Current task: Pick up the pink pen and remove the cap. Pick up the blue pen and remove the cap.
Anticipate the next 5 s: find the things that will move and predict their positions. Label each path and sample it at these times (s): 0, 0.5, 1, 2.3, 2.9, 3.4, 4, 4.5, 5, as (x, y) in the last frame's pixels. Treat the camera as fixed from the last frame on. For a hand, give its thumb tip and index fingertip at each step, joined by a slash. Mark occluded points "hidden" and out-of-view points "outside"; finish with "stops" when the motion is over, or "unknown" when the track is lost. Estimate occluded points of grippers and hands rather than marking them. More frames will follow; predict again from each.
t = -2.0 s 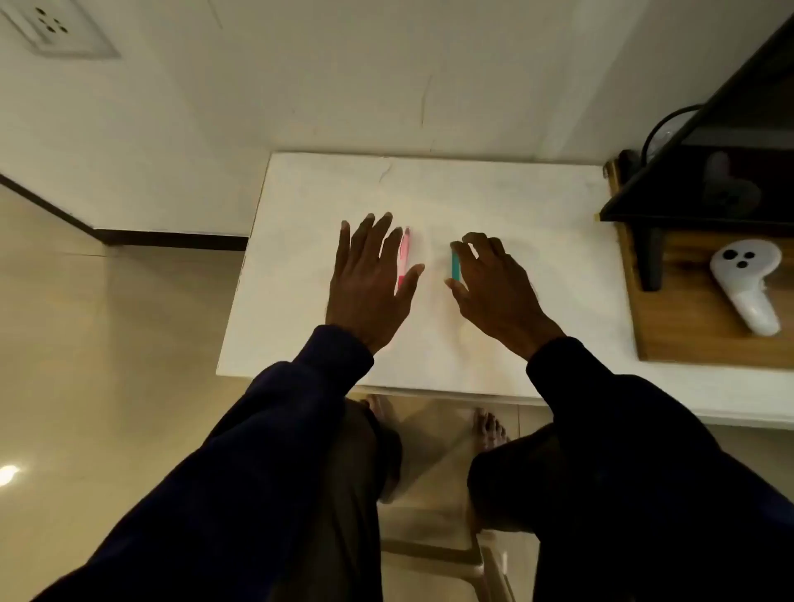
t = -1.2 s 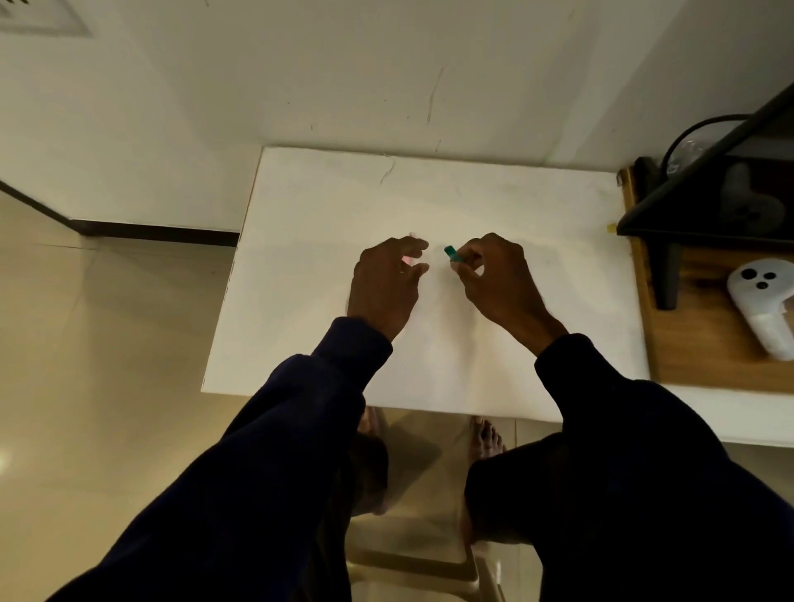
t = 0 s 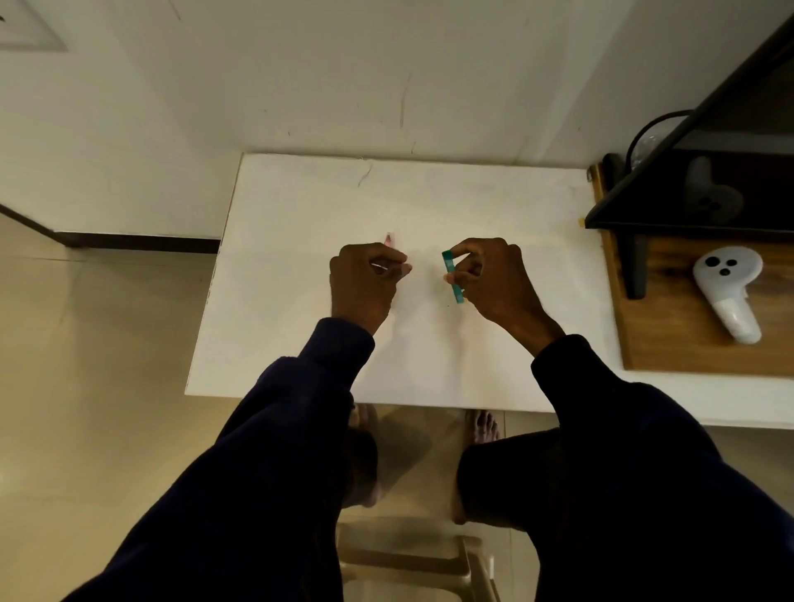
pink mechanical pencil: (386, 258) (399, 262) (406, 256) (386, 262) (386, 256) (372, 270) (370, 267) (372, 269) (382, 274)
teal pencil lead case: (453, 277) (450, 277) (451, 271) (451, 271) (451, 271) (451, 271) hidden hidden (450, 260)
small pink pencil cap: (390, 237) (411, 235) (424, 223) (419, 250) (412, 248) (405, 247) stops
left hand: (405, 268)/(402, 265) (400, 275)/(390, 277) (397, 268)/(401, 267) (382, 274)/(382, 269) (374, 271)/(380, 267) (367, 280)/(367, 278) (372, 273)/(366, 269) (374, 275)/(368, 271) (381, 281)/(376, 276)
right hand: (448, 275)/(449, 261) (448, 274)/(451, 264) (438, 229)/(435, 230) (425, 246)/(426, 242) (408, 221)/(409, 230) (419, 234)/(425, 238) (412, 254)/(415, 251) (439, 249)/(440, 238) (446, 259)/(457, 253)

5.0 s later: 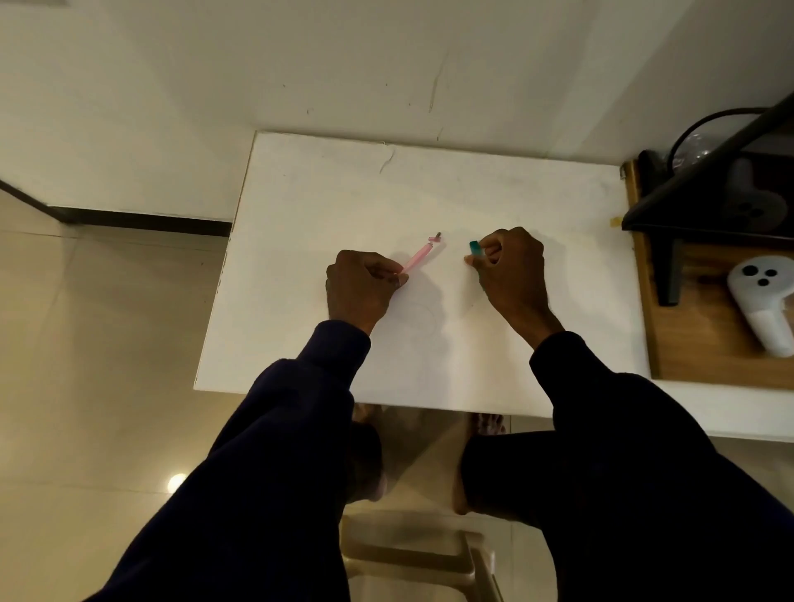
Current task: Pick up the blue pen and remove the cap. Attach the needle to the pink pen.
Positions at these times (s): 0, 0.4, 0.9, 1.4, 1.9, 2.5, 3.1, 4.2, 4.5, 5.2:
pink mechanical pencil: (406, 269) (418, 280) (437, 294) stops
teal pencil lead case: (479, 258) (479, 268) (487, 280) (463, 285) (466, 291) (470, 309) (484, 279) (442, 268) (464, 279) (488, 302)
small dark teal case cap: (474, 245) (474, 258) (488, 254) (468, 263) (478, 267) hidden hidden (505, 283) stops
thin needle-like pencil lead: hidden hidden hidden hidden hidden hidden hidden (491, 240) (485, 233) (516, 223)
left hand: (403, 277)/(398, 271) (417, 285)/(404, 272) (421, 286)/(409, 273) (448, 281)/(451, 276) (451, 290)/(457, 286) (452, 311)/(462, 306) (466, 267)/(481, 267) (421, 279)/(431, 268) (460, 276)/(452, 273) (485, 299)/(475, 298)
right hand: (472, 256)/(482, 249) (480, 266)/(485, 250) (480, 262)/(483, 250) (469, 252)/(470, 250) (482, 253)/(485, 263) (493, 278)/(502, 269) (506, 294)/(481, 278) (501, 256)/(495, 252) (492, 251)/(491, 246) (522, 247)/(522, 241)

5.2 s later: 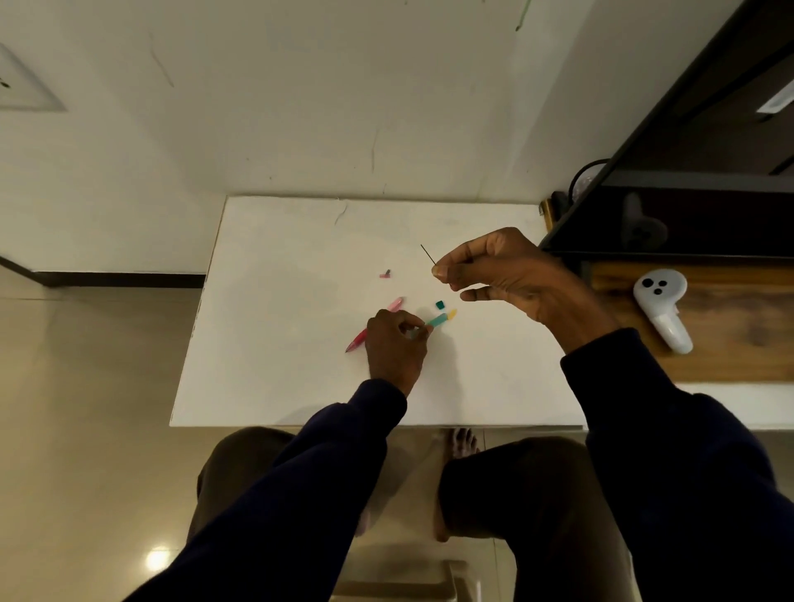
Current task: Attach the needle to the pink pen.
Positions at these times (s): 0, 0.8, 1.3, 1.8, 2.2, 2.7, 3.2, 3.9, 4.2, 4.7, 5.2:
pink mechanical pencil: (375, 325) (382, 270) (325, 213) (342, 206) (346, 206) (340, 204) (335, 211) (358, 280) (353, 289) stops
thin needle-like pencil lead: (431, 257) (412, 221) (373, 55) (390, 49) (390, 54) (360, 66) hidden hidden hidden hidden hidden
left hand: (430, 324)/(421, 323) (380, 275)/(378, 277) (335, 205)/(339, 186) (346, 200)/(352, 175) (345, 197)/(353, 174) (338, 194)/(340, 167) (329, 201)/(333, 176) (350, 283)/(356, 269) (344, 294)/(351, 280) stops
right hand: (438, 275)/(437, 271) (411, 238)/(411, 229) (369, 79)/(370, 76) (389, 70)/(389, 71) (385, 74)/(386, 72) (355, 91)/(361, 81) (360, 107)/(356, 96) (419, 249)/(418, 244) (401, 263)/(397, 261) (398, 274)/(391, 275) (403, 274)/(393, 274)

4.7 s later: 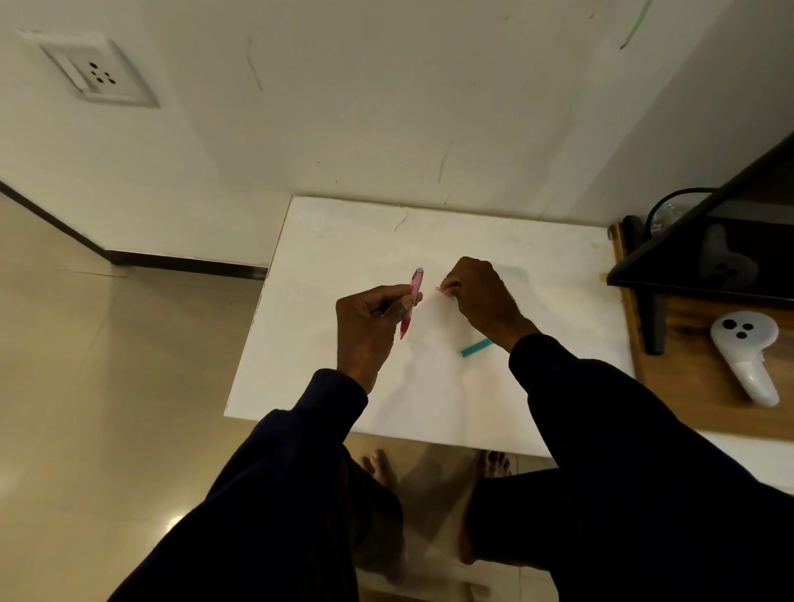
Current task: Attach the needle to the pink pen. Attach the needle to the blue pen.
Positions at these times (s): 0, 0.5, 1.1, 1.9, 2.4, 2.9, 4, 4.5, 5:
pink mechanical pencil: (411, 303) (413, 305) (417, 313) (435, 314) (434, 323) (431, 332) stops
teal pencil lead case: (479, 346) (479, 346) (479, 346) (479, 346) (479, 346) (479, 347) (455, 306) (455, 297) (464, 300)
small dark teal case cap: (500, 329) (500, 329) (500, 329) (500, 329) hidden hidden (478, 287) (478, 278) (487, 281)
left hand: (402, 309)/(411, 295) (404, 310)/(413, 295) (408, 315)/(417, 301) (428, 320)/(433, 312) (439, 321)/(432, 309) (468, 348)/(468, 342) (444, 321)/(438, 310) (447, 316)/(437, 301) (449, 314)/(444, 301)
right hand: (455, 289)/(448, 289) (461, 289)/(450, 287) (470, 290)/(463, 286) (503, 338)/(495, 319) (508, 332)/(494, 323) (504, 338)/(494, 328) (479, 291)/(481, 279) (483, 281)/(482, 270) (490, 281)/(490, 270)

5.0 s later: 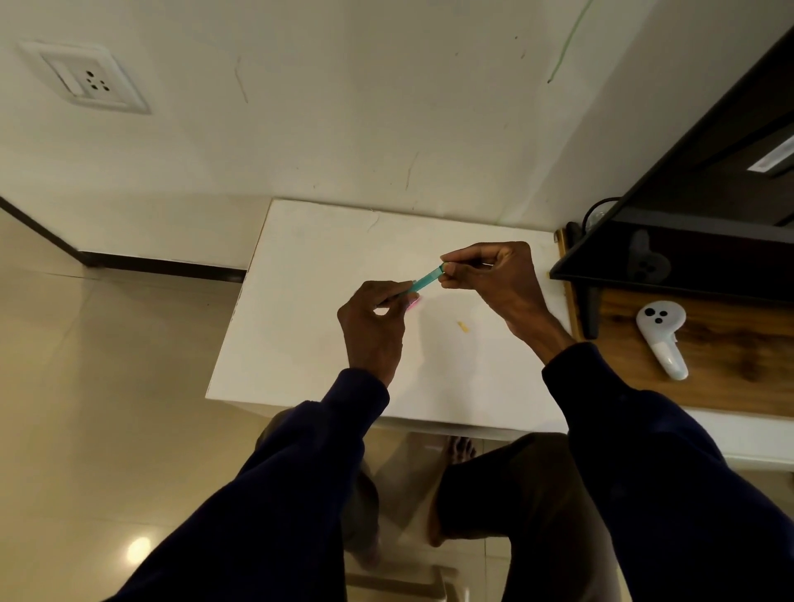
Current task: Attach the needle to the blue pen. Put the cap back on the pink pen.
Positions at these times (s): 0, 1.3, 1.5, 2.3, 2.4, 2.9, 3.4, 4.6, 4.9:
pink mechanical pencil: (402, 310) (402, 310) (402, 310) (380, 297) (379, 296) (386, 288) (388, 282) (394, 278) (394, 274)
teal pencil lead case: (423, 282) (450, 323) (448, 326) stops
small dark teal case cap: (443, 268) (453, 303) (448, 307) (443, 307) stops
left hand: (412, 298)/(408, 286) (392, 317)/(383, 311) (398, 312)/(386, 304) (386, 307)/(382, 303) (386, 307)/(380, 302) (393, 297)/(388, 288) (399, 286)/(393, 279) (398, 281)/(393, 273) (401, 278)/(396, 270)
right hand: (446, 268)/(446, 260) (454, 311)/(456, 306) (448, 311)/(451, 306) (415, 279)/(413, 279) (417, 277)/(414, 281) (418, 260)/(414, 256) (425, 254)/(421, 253) (431, 241)/(427, 246) (433, 239)/(428, 237)

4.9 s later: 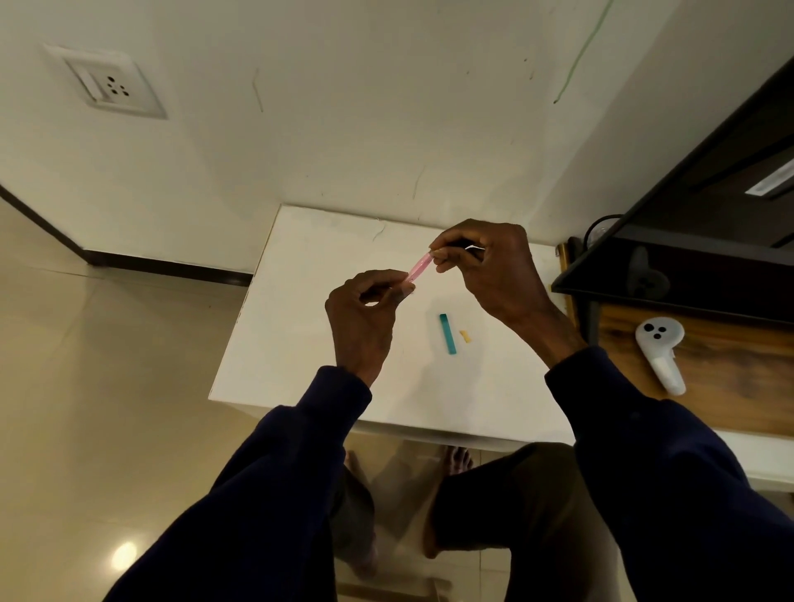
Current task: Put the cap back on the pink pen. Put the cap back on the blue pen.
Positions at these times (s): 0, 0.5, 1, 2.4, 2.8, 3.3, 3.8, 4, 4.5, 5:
pink mechanical pencil: (406, 282) (411, 275) (415, 269) (384, 282) (368, 294) (372, 291) (399, 255) (410, 252) (434, 222) (432, 173)
small pink pencil cap: (410, 293) (410, 293) (410, 293) (410, 293) (410, 292) (405, 256) (436, 210) (452, 198) (495, 138) (502, 82)
small gray pencil eraser plug: hidden hidden (448, 234) (405, 251) (386, 267) (391, 261) hidden hidden hidden hidden
left hand: (408, 286)/(403, 278) (412, 281)/(408, 272) (418, 273)/(414, 264) (385, 290)/(382, 283) (369, 301)/(365, 295) (374, 296)/(370, 291) (403, 263)/(397, 254) (418, 259)/(409, 247) (448, 229)/(428, 208) (450, 180)/(428, 155)
right hand: (441, 249)/(436, 247) (459, 232)/(452, 228) (454, 232)/(451, 223) (437, 257)/(432, 252) (409, 288)/(412, 283) (405, 259)/(399, 255) (441, 205)/(435, 199) (463, 191)/(456, 183) (547, 104)/(517, 102) outside/(533, 1)

